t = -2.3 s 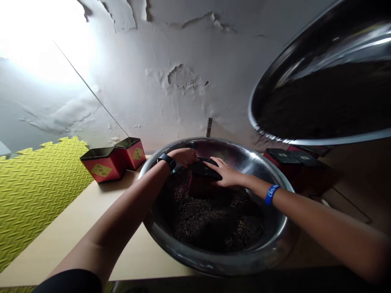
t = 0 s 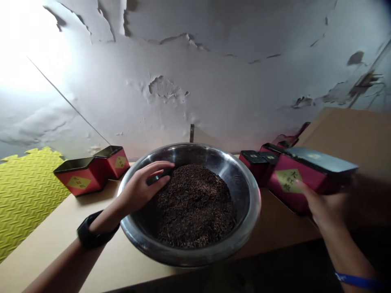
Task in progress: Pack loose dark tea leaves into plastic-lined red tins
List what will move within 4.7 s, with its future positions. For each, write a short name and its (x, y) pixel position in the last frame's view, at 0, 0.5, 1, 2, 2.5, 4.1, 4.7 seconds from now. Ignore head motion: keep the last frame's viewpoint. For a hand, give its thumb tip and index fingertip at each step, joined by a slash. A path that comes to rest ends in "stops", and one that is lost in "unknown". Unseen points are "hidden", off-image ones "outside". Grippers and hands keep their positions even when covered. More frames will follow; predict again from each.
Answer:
open red tea tin with yellow label: (81, 177) (81, 177) (80, 176) (108, 140) (200, 155) (192, 166) (191, 168)
left hand: (168, 178)/(174, 166) (84, 188)/(85, 182) (96, 173)/(89, 167) (105, 146)/(108, 136) (186, 157)/(193, 158) (187, 158)/(192, 159) (183, 155)/(190, 152)

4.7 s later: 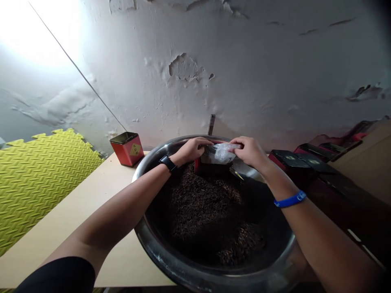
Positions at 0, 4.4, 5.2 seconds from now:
clear plastic liner bag: (220, 153) (209, 150) (209, 156)
left hand: (206, 147)/(214, 145) (196, 139)/(198, 142) (197, 139)/(197, 142)
right hand: (229, 148)/(229, 145) (224, 156)/(222, 156) (223, 145)/(219, 148)

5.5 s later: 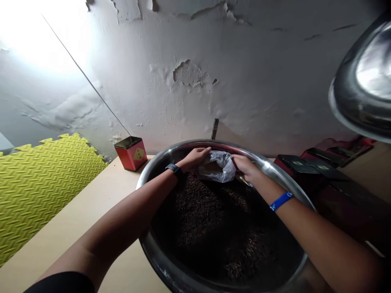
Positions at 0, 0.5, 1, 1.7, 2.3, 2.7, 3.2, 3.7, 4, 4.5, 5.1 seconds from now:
open red tea tin with yellow label: (216, 169) (221, 175) (219, 173) (196, 144) (204, 149) (206, 151) (206, 147) (199, 145) (205, 150) (218, 173) (217, 179)
clear plastic liner bag: (217, 166) (225, 168) (220, 170) (196, 137) (205, 143) (207, 146) (208, 142) (199, 140) (206, 145) (219, 167) (220, 175)
left hand: (211, 148)/(212, 155) (222, 157)/(219, 162) (212, 159)/(212, 164) (181, 137)/(185, 136) (191, 140)/(193, 139) (194, 141)/(196, 140) (193, 139)/(195, 138) (185, 135)/(187, 134) (190, 141)/(195, 139) (208, 157)/(212, 155) (208, 161)/(210, 161)

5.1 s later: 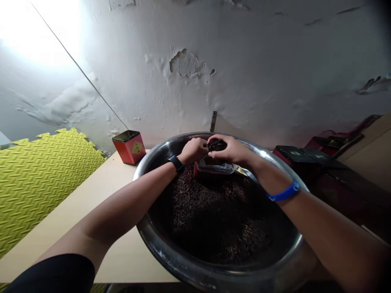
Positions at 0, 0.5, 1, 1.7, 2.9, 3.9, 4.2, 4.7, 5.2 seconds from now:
clear plastic liner bag: (216, 165) (213, 163) (216, 157) (215, 156) (215, 155) (212, 160) (211, 161) (215, 158) (215, 158)
right hand: (209, 157)/(206, 147) (211, 151)/(208, 148) (198, 228)/(183, 200) (194, 205)/(183, 200) unknown

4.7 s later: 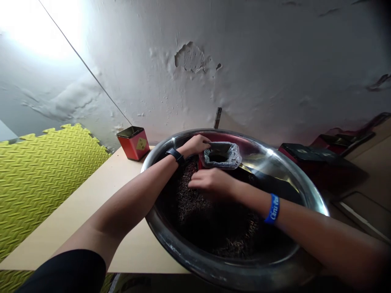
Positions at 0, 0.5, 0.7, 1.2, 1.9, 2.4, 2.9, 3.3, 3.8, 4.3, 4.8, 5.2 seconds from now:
right hand: (200, 191)/(188, 188) (204, 233)/(185, 219) (200, 206)/(186, 189) (214, 155)/(211, 150) (218, 239)/(192, 208) (212, 230)/(195, 217) (210, 158)/(205, 150) (216, 155)/(210, 153) (226, 206)/(224, 193) (227, 222)/(211, 193) (218, 219)/(211, 210) (208, 210)/(209, 201)

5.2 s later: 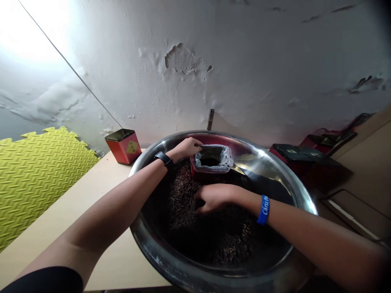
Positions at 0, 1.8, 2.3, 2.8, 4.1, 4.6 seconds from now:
right hand: (199, 215)/(201, 206) (203, 213)/(195, 210) (202, 157)/(201, 152) (207, 159)/(197, 159) (186, 181)/(182, 180) (205, 158)/(197, 158)

